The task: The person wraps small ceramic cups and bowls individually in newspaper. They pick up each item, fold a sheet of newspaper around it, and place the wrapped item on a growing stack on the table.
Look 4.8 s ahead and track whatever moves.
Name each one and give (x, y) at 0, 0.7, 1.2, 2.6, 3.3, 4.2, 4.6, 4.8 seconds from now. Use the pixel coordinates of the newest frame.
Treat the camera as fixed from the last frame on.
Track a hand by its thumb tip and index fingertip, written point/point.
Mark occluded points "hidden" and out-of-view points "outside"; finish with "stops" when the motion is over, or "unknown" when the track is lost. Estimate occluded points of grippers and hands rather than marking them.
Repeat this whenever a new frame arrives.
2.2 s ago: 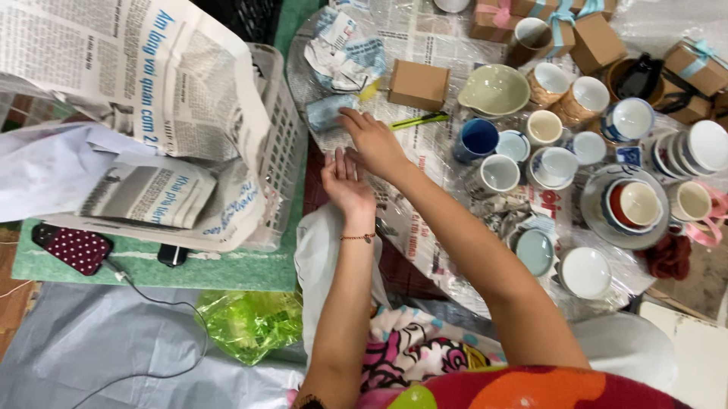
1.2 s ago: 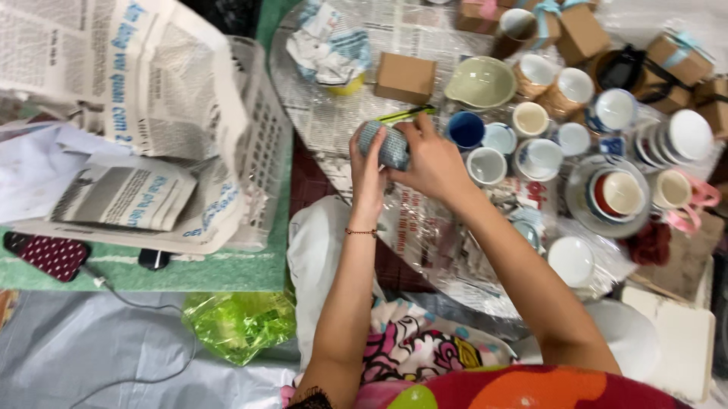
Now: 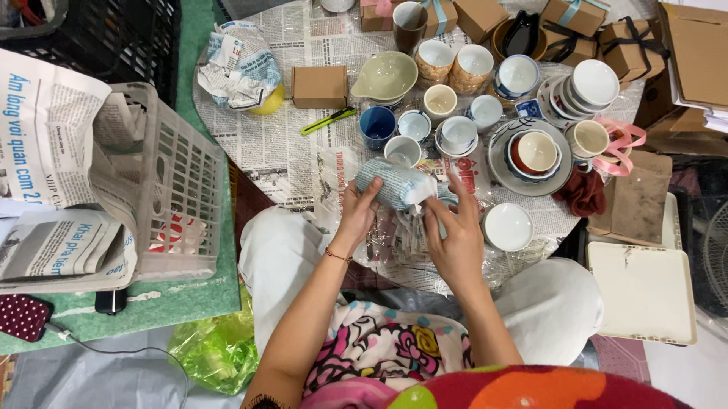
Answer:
small blue-printed newspaper piece: (395, 184) (396, 184) (395, 182) (402, 198) (399, 205) (388, 212) (359, 173) (304, 144)
small lilac ceramic cup: hidden hidden hidden hidden hidden (406, 213) (404, 186) (390, 180)
left hand: (375, 182)/(385, 167) (374, 177)/(385, 168) (363, 166)/(386, 162) (399, 197)/(382, 166) (377, 179)/(408, 181) (376, 178)/(402, 183) (335, 163)/(351, 152) (269, 158)/(286, 140)
right hand: (428, 212)/(427, 193) (410, 214)/(417, 207) (421, 207)/(418, 202) (406, 224)/(430, 196) (424, 209)/(438, 195) (387, 242)/(412, 192) (388, 213)/(404, 197) (370, 205)/(383, 193)

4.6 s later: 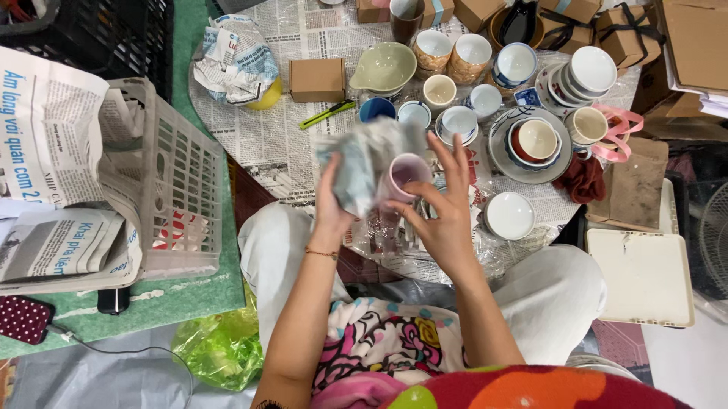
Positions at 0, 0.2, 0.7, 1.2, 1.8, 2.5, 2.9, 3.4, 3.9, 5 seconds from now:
small blue-printed newspaper piece: (358, 168) (302, 140) (316, 146) (353, 167) (405, 190) (399, 193) (396, 188) (398, 187) (408, 209) (449, 182)
small lilac ceramic cup: (405, 178) (391, 173) (352, 200) hidden hidden hidden hidden hidden hidden (349, 198)
left hand: (334, 157)/(350, 147) (267, 154)/(284, 136) (276, 159)/(298, 143) (336, 164)/(340, 152) (387, 189)/(385, 157) (376, 183)/(370, 152) (373, 175)/(380, 175) (365, 174)/(373, 166) (384, 182)/(383, 180) (389, 189)/(393, 164)
right hand: (390, 206)/(405, 190) (370, 199)/(383, 187) (339, 216)/(346, 186) (376, 212)/(383, 202) (423, 202)/(437, 214) (412, 208)/(415, 198) (405, 227)/(406, 213) (418, 216)/(432, 216) (441, 193)/(448, 191) (493, 188)/(504, 174)

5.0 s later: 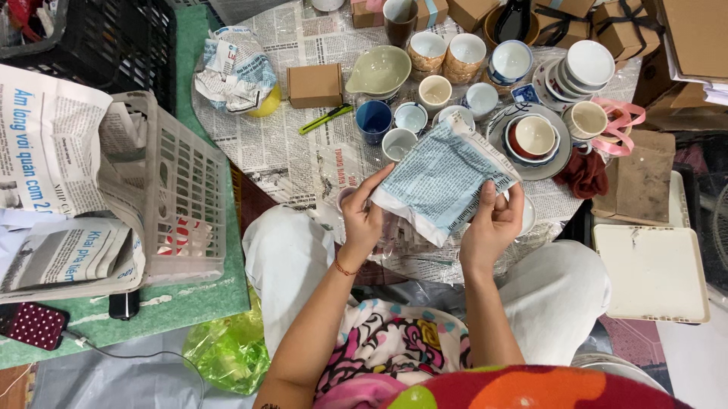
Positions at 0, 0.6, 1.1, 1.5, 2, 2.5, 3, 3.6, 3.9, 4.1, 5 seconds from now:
small blue-printed newspaper piece: (444, 180) (418, 218) (419, 224) (422, 221) (432, 206) (421, 210) (433, 200) (439, 204) (439, 179) (435, 178) (432, 185)
small grey-blue ceramic dish: hidden hidden hidden hidden hidden (451, 208) (477, 203) (512, 197) (442, 205) (438, 206) (425, 213)
left hand: (386, 189)/(389, 164) (391, 205)/(394, 182) (377, 215)/(401, 194) (374, 203)/(391, 208) (412, 200)/(406, 166) (404, 193)/(417, 188) (417, 199)/(428, 184) (436, 208)/(420, 191) (430, 224)/(425, 187) (426, 232)/(424, 185) (417, 240)/(424, 189)
right hand: (488, 184)/(498, 170) (445, 207)/(457, 177) (450, 215)/(439, 212) (462, 216)/(459, 223) (483, 215)/(469, 222) (439, 241)/(463, 184) (438, 240)/(453, 183) (481, 206)/(544, 175) (424, 222)/(472, 180) (420, 225)/(466, 178) (415, 238)/(439, 195)

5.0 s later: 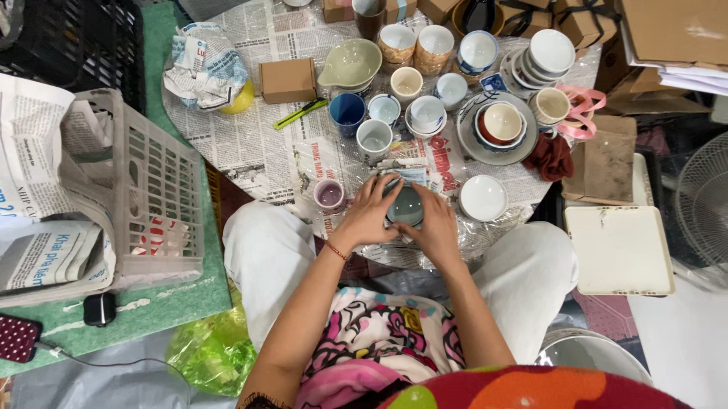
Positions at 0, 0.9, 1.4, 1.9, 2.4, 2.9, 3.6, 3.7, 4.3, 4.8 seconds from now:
small lilac ceramic cup: (329, 194) (329, 194) (322, 197) (301, 137) (306, 128) (310, 120) stops
large crumpled newspaper sheet: (205, 68) (205, 68) (205, 68) (205, 68) (205, 68) (204, 73) (204, 75) (203, 67) (313, 69) (397, 137)
left hand: (396, 231)/(401, 180) (396, 223)/(390, 169) (300, 169)/(300, 147) (281, 131)/(290, 118) (248, 126)/(257, 114) (222, 137)/(228, 127) (235, 133)/(241, 126) (233, 133)/(240, 127) (277, 109)/(298, 97) (349, 139)/(370, 137)
right hand: (395, 228)/(416, 184) (399, 217)/(435, 177) (325, 224)/(319, 175) (302, 140)/(295, 119) (251, 117)/(244, 96) (227, 83)/(243, 89) (225, 82)/(241, 74) (224, 76)/(238, 69) (325, 114)/(356, 82) (405, 147)/(427, 102)

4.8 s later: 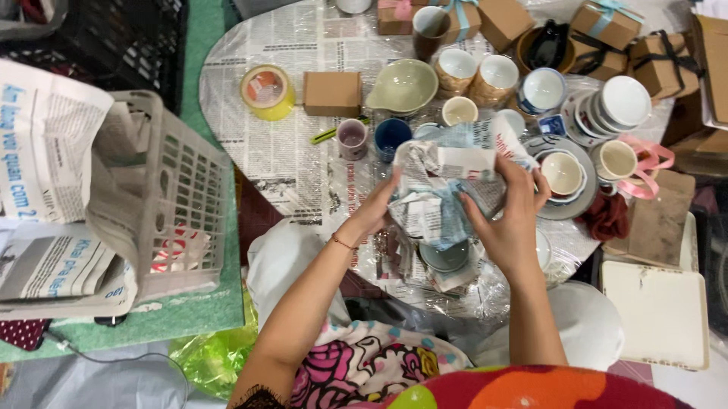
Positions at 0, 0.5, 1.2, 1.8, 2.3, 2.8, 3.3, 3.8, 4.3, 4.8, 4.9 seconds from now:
large crumpled newspaper sheet: (453, 182) (453, 169) (453, 215) (448, 216) (350, 139) (283, 110) (241, 110) (238, 93) (300, 92) (357, 101) (369, 101)
pink ceramic plate: hidden (459, 176) (475, 220) (492, 225) (458, 101) (333, 16) (307, 45) (279, 145) (333, 212) (348, 212) (350, 214)
left hand: (397, 172)/(417, 168) (378, 157)/(410, 162) (392, 170)/(421, 180) (400, 178)/(411, 174) (280, 150)/(302, 143) (246, 158)/(262, 137) (212, 168)/(225, 145) (214, 166)/(228, 134) (244, 156)/(264, 130) (278, 151)/(304, 142) (288, 156)/(304, 136)
right hand: (462, 199)/(500, 158) (497, 233)/(498, 231) (478, 227)/(492, 211) (492, 222)/(494, 221) (508, 134)/(493, 129) (370, 31)/(363, 37) (352, 57)/(360, 61) (344, 175)/(361, 162) (361, 226)/(375, 220) (365, 229)/(390, 218) (358, 235)/(391, 223)

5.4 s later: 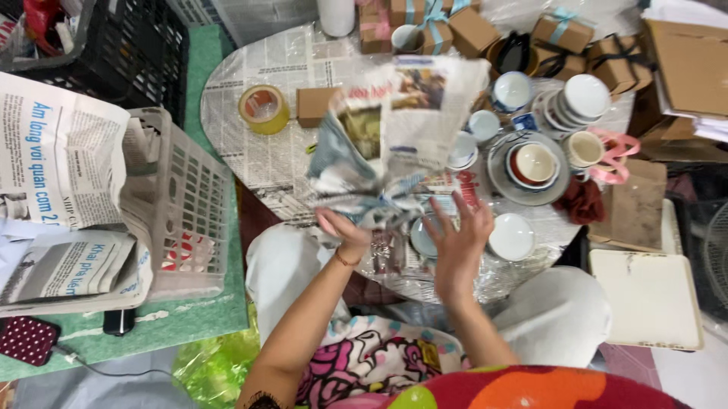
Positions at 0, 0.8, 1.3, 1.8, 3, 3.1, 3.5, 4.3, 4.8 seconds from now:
large crumpled newspaper sheet: (392, 142) (490, 188) (477, 199) (461, 213) (562, 180) (562, 179) (538, 177) (498, 171) (507, 201)
pink ceramic plate: (369, 224) (462, 273) stops
left hand: (363, 214)/(331, 207) (394, 213)/(383, 191) (409, 211)/(368, 185) (420, 204)/(375, 180) (522, 243)/(530, 199) (526, 248)/(540, 197) (497, 224)/(496, 210) (458, 223)/(455, 235) (483, 237)/(466, 233)
right hand: (477, 219)/(475, 198) (545, 211)/(550, 194) (535, 218)/(544, 202) (519, 217)/(518, 204) (517, 222)/(518, 210) (525, 222)/(524, 210) (521, 223)/(571, 200) (488, 267)/(512, 274) (529, 283)/(525, 252)

